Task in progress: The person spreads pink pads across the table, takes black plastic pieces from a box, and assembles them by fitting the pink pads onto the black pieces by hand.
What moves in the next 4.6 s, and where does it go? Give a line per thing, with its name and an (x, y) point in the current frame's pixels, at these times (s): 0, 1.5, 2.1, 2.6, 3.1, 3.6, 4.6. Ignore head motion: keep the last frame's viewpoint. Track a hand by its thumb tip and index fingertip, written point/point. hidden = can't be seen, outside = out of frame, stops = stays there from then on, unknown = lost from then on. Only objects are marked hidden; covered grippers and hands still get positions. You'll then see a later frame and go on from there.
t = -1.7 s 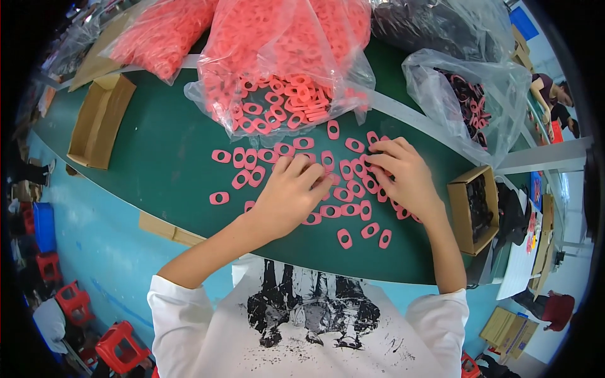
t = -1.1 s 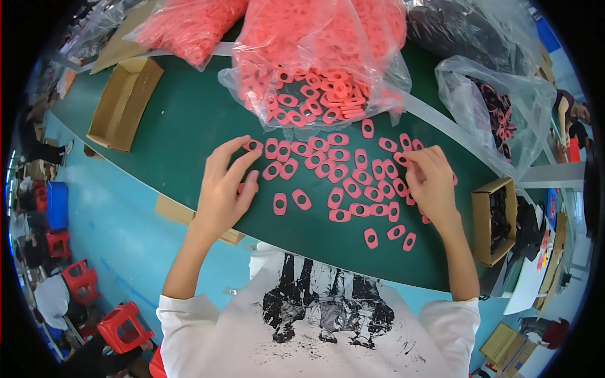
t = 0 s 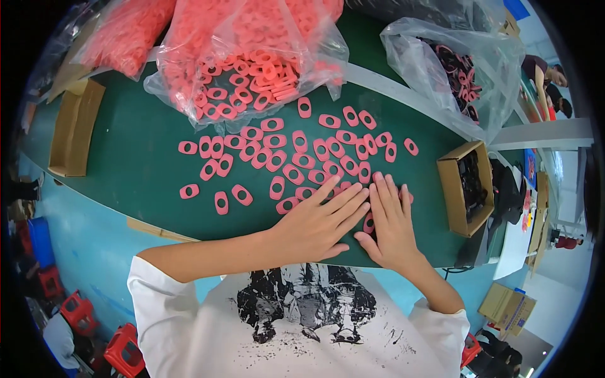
small cardboard box of black pieces: (466, 188) (463, 188) (466, 188) (458, 191) (472, 168) (475, 168) (462, 178)
loose pile of pink pads: (307, 163) (315, 161) (291, 157) stops
left hand: (341, 249)/(364, 207) (385, 223)/(408, 194) (438, 207)/(446, 187) (469, 191)/(470, 175) (459, 182)/(460, 167) (459, 175)/(457, 163) (457, 186)/(453, 175)
right hand: (357, 232)/(371, 187) (461, 146)/(462, 132) (478, 180)/(484, 164) (463, 191)/(476, 166) (462, 191)/(479, 175) (458, 185)/(472, 167) (466, 188)/(474, 176)

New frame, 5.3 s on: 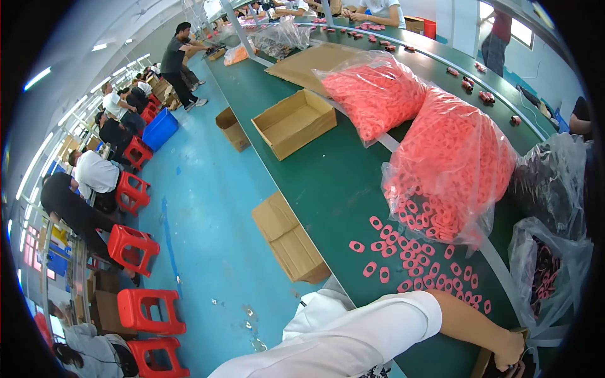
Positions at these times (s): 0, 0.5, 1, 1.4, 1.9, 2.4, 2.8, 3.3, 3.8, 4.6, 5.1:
small cardboard box of black pieces: (496, 355) (495, 358) (492, 369) (490, 370) (500, 361) stops
handful of black plastic pieces: hidden hidden hidden (532, 343) (520, 335) (435, 272) (319, 193) (348, 191) (365, 200) stops
handful of black plastic pieces: hidden hidden hidden hidden (506, 361) (515, 327) (488, 337) (487, 322) (486, 310) stops
black oval plastic piece: hidden hidden hidden hidden hidden hidden hidden hidden (340, 227) (374, 307) (365, 297)
left hand: (502, 369)/(504, 359) (510, 366)/(513, 355) (513, 370)/(512, 362) (530, 350)/(525, 347) (531, 317)/(525, 333) (524, 270)/(520, 266) (325, 182)/(326, 193) (351, 175)/(357, 179) (345, 232)/(341, 228) (367, 315)/(377, 299) (362, 308)/(376, 288)
right hand: (516, 366)/(522, 359) (511, 364)/(516, 359) (492, 365)/(505, 354) (505, 356)/(510, 353) (523, 354)/(519, 345) (532, 316)/(528, 304) (501, 327)/(497, 320) (505, 314)/(503, 306) (463, 335)/(477, 325) (377, 332)/(392, 314) (386, 336)/(392, 320)

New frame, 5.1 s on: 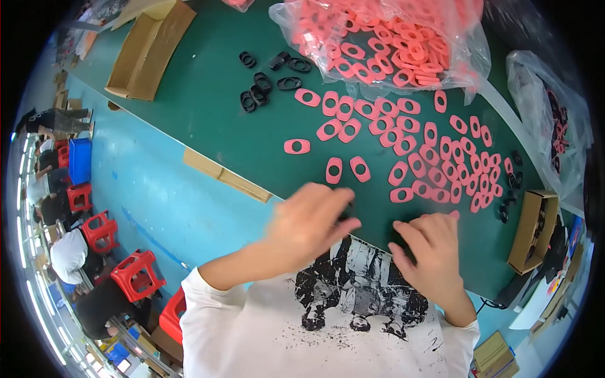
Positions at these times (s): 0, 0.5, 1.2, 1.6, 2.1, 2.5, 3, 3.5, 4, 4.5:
black oval plastic piece: (345, 210) (332, 168) (331, 173) (321, 167) (331, 168) stops
black oval plastic piece: (401, 240) (435, 233) (426, 223) stops
black oval plastic piece: hidden hidden hidden hidden (505, 224) (490, 238) (495, 235) (498, 231) (480, 223) (463, 226)
black oval plastic piece: hidden hidden hidden hidden hidden (243, 105) (234, 125) (255, 144) (239, 134) (236, 134)
left hand: (350, 224)/(354, 195) (332, 190)/(329, 156) (323, 196)/(328, 159) (308, 193)/(316, 156) (274, 152)/(271, 126) (254, 113)/(236, 80) (247, 123)/(247, 99) (272, 150)/(262, 125) (233, 147)/(247, 120) (238, 141)/(239, 123)
right hand: (397, 245)/(397, 225) (420, 241)/(436, 225) (413, 230)/(428, 216) (440, 234)/(463, 217) (506, 223)/(505, 221) (484, 237)/(492, 220) (488, 232)/(495, 217) (493, 230)/(498, 217) (475, 231)/(488, 214) (457, 239)/(473, 215)

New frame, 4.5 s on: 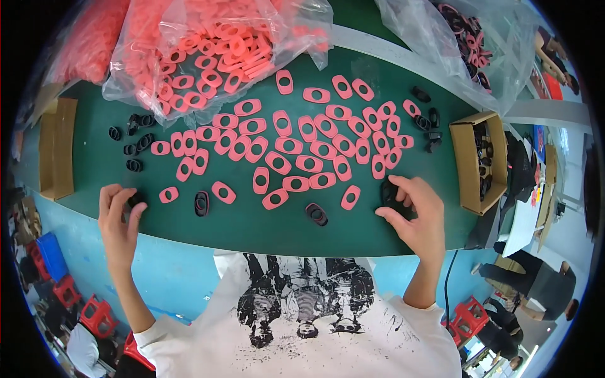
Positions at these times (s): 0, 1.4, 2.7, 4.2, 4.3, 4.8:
black oval plastic piece: (389, 193) (347, 198) stops
black oval plastic piece: (135, 198) (168, 195) (168, 199) (176, 197) stops
black oval plastic piece: hidden (432, 183) (417, 174) (383, 171) (380, 169) (378, 169)
black oval plastic piece: (134, 165) (134, 165) (134, 165) (134, 165) (135, 169) (152, 172)
left hand: (140, 203)/(133, 189) (172, 200)/(168, 185) (173, 208)/(168, 193) (128, 185)/(121, 170) (141, 183)/(133, 170) (164, 178)/(155, 176)
right hand: (384, 209)/(391, 180) (408, 173)/(425, 153) (419, 179)/(419, 161) (393, 174)/(398, 166) (390, 172)/(397, 162) (443, 168)/(446, 159)

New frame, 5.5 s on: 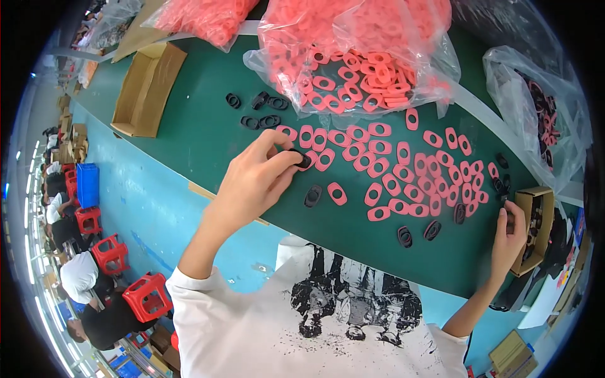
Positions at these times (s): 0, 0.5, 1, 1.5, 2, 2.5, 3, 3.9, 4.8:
black oval plastic piece: (301, 159) (321, 157) (328, 155) (330, 158) (329, 161) (328, 159) (322, 159) (326, 159) (331, 166)
black oval plastic piece: (504, 200) (503, 201) (485, 209) (496, 221) (490, 218) (480, 223) (464, 207) stops
left hand: (289, 172)/(296, 162) (313, 166)/(307, 163) (318, 163)/(312, 161) (317, 168)/(315, 164) (316, 168)/(321, 155) (318, 164)/(323, 148) (315, 165)/(316, 151) (317, 169)/(329, 153) (324, 172)/(324, 153)
right hand: (505, 211)/(507, 203) (501, 208)/(509, 200) (487, 227)/(495, 220) (486, 220)/(494, 205) (492, 229)/(499, 212) (476, 228)/(484, 210) (462, 219)/(472, 205) (470, 219)/(477, 200) (470, 214)/(472, 194)

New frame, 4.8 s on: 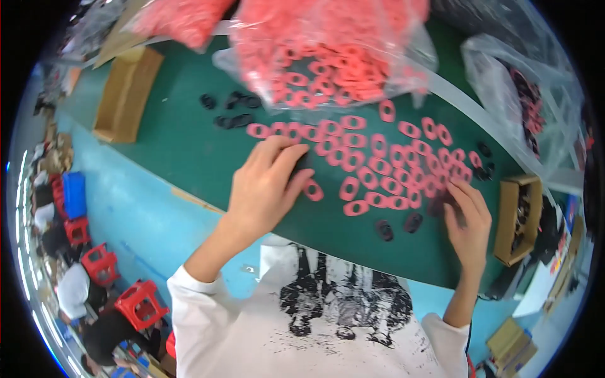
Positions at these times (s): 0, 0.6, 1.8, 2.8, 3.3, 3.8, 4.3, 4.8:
black oval plastic piece: (224, 122) (220, 124) hidden (270, 157) (268, 160) stops
black oval plastic piece: hidden hidden hidden (488, 167) (470, 195) (465, 193) (463, 175) (467, 179)
left hand: (298, 169)/(295, 151) (225, 134)/(226, 118) (284, 172)/(287, 149) (262, 168)/(263, 151) (258, 167)/(264, 151) (266, 165)/(263, 153) (214, 144)/(212, 135) (220, 138)/(219, 118)
right hand: (452, 202)/(452, 182) (449, 207)/(452, 187) (454, 206)/(456, 189) (488, 177)/(490, 162) (480, 197)/(482, 189) (465, 201)/(470, 187) (461, 186)/(470, 166) (468, 188)/(470, 168)

